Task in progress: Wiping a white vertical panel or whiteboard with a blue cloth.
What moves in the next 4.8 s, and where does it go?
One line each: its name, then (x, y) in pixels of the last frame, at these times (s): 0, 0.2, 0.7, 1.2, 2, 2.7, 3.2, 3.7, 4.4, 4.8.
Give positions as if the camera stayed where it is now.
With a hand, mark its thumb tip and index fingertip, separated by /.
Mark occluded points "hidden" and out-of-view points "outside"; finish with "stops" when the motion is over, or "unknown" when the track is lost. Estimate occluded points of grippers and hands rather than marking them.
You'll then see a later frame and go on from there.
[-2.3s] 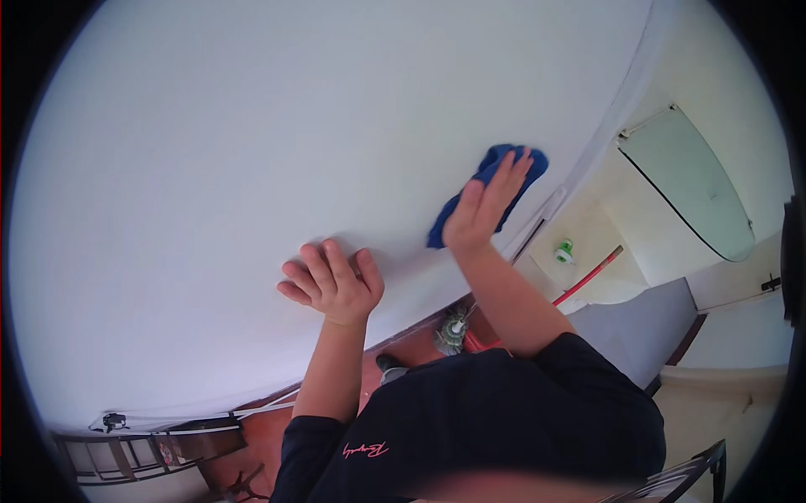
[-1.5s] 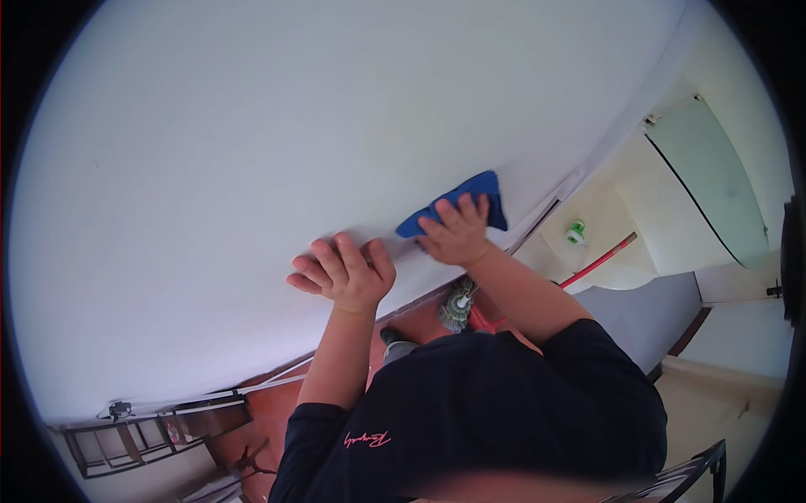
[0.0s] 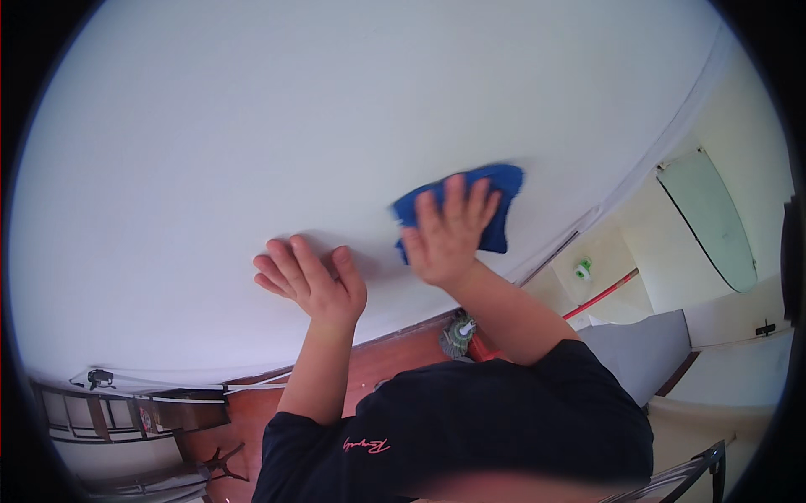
blue cloth: (462, 209) (448, 209) (423, 219) (423, 226) (529, 200) (482, 236) (492, 237) (484, 214) (431, 217) (419, 228)
left hand: (335, 250)/(288, 234) (338, 253)/(302, 232) (345, 253)/(318, 229) (347, 256)/(323, 232) (357, 266)/(328, 251) (371, 274)/(347, 261) (370, 272)/(344, 258) (345, 273)/(303, 262) (278, 274)/(224, 268) unknown
right hand: (410, 229)/(420, 189) (404, 235)/(401, 200) (376, 245)/(368, 211) (386, 249)/(379, 218) (491, 206)/(518, 168) (448, 248)/(470, 221) (465, 246)/(497, 219) (451, 213)/(477, 176) (410, 202)/(460, 166) (388, 231)/(403, 190)

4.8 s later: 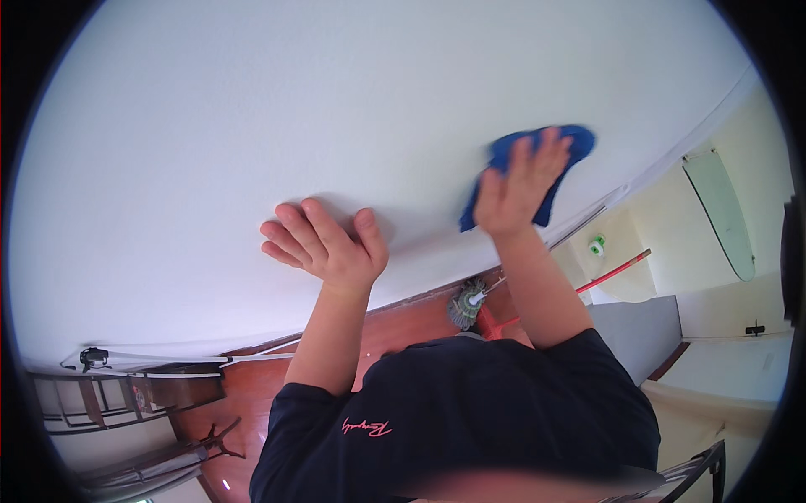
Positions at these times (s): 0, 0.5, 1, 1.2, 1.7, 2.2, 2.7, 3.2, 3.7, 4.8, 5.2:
blue cloth: (526, 172) (495, 181) (468, 200) (526, 193) (517, 201) (494, 219) (458, 240) (430, 198) (383, 207) (403, 215) (503, 194)
right hand: (488, 172)/(519, 133) (451, 191)/(468, 153) (431, 218)/(435, 189) (501, 190)/(538, 157) (486, 201)/(522, 173) (461, 229)/(470, 208) (438, 248)/(427, 240) (398, 209)/(396, 173) (352, 212)/(357, 167) (371, 208)/(400, 168) (470, 187)/(510, 152)

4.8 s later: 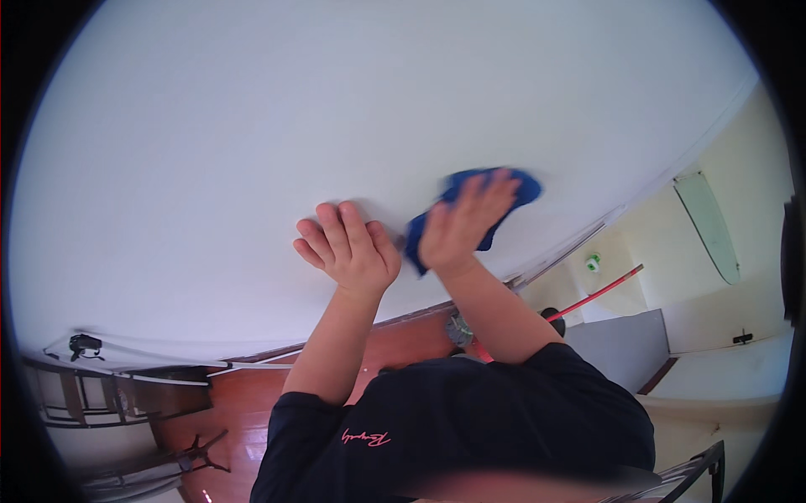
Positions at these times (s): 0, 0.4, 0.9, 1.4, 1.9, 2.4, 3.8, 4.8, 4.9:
blue cloth: (472, 211) (545, 202) (505, 220) (454, 250) (453, 255) (413, 205) (486, 203) (459, 236) (477, 230)
left hand: (367, 226)/(341, 197) (375, 238)/(347, 220) (376, 247)/(348, 232) unknown
right hand: (439, 204)/(476, 170) (517, 195)/(552, 168) (472, 230)/(476, 205) (432, 261)/(420, 248) (424, 261)/(434, 243) (369, 204)/(379, 161) (460, 195)/(497, 161) (423, 245)/(428, 219) (441, 237)/(458, 209)

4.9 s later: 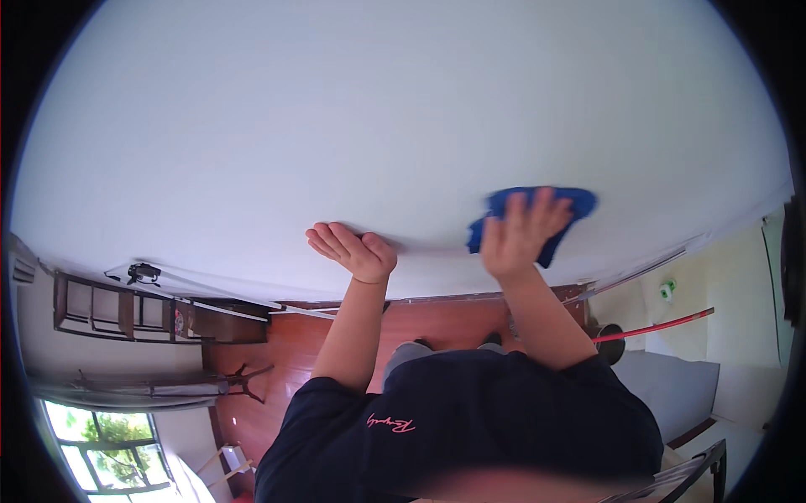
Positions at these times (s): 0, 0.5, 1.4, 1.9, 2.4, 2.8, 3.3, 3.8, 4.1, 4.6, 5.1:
blue cloth: (530, 221) (478, 231) (451, 243) (415, 194) (379, 194) (338, 197) (310, 204) (317, 214) (396, 206) (386, 216) (388, 229)
right hand: (491, 221)/(510, 193) (447, 232)/(450, 210) (430, 238)/(446, 223) (384, 177)/(407, 131) (369, 178)/(387, 139) (325, 200)/(319, 161) (298, 213)/(286, 180) (313, 214)/(304, 183) (377, 195)/(404, 159) (364, 211)/(367, 178) (376, 224)/(382, 201)

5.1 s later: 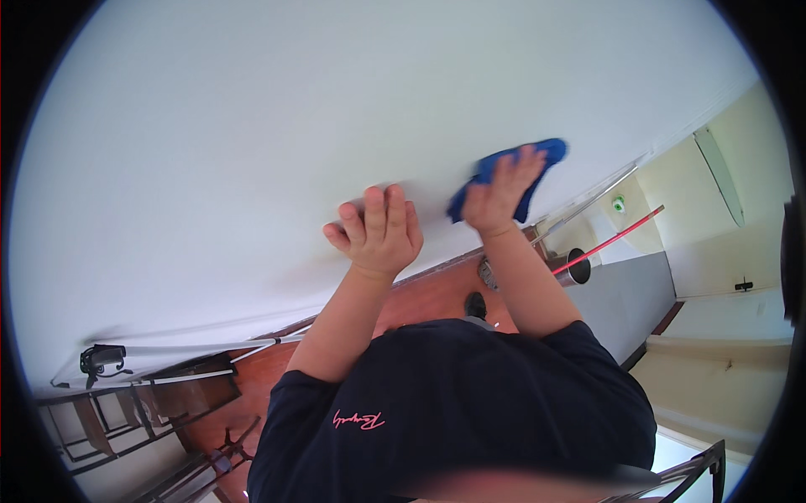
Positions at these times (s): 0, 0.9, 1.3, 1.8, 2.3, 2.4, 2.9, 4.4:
blue cloth: (508, 179) (492, 203) (523, 191) (478, 216) (454, 165) (394, 173) (414, 180) (483, 172)
left hand: (402, 205)/(386, 180) (409, 218)/(394, 198) (408, 223)/(394, 210) (407, 229)/(386, 215) (289, 215)/(227, 198) (290, 215)/(229, 197) (295, 216)/(240, 193) (316, 240)/(269, 236)
right hand: (475, 182)/(505, 150) (468, 205)/(500, 181) (484, 205)/(504, 183) (458, 228)/(448, 219) (388, 175)/(409, 121) (343, 192)/(350, 140) (364, 174)/(408, 116) (428, 191)/(429, 157)

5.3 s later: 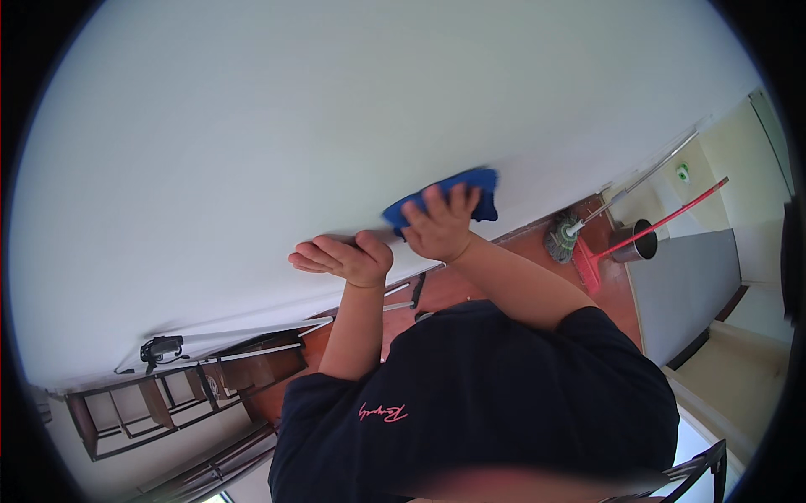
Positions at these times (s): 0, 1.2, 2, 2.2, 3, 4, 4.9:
blue cloth: (446, 201) (444, 220) (400, 185) (315, 222) (289, 227) (333, 240) (411, 217)
left hand: (357, 235)/(310, 237) (356, 236)/(309, 239) (246, 265)/(201, 259) (233, 264)/(189, 261) (234, 269)/(192, 264) (284, 264)/(244, 262) (308, 261)/(279, 253)
right hand: (414, 216)/(412, 192) (424, 233)/(404, 228) (365, 187)/(366, 141) (285, 219)/(263, 181) (275, 244)/(246, 218) (315, 243)/(300, 220) (396, 210)/(415, 183)

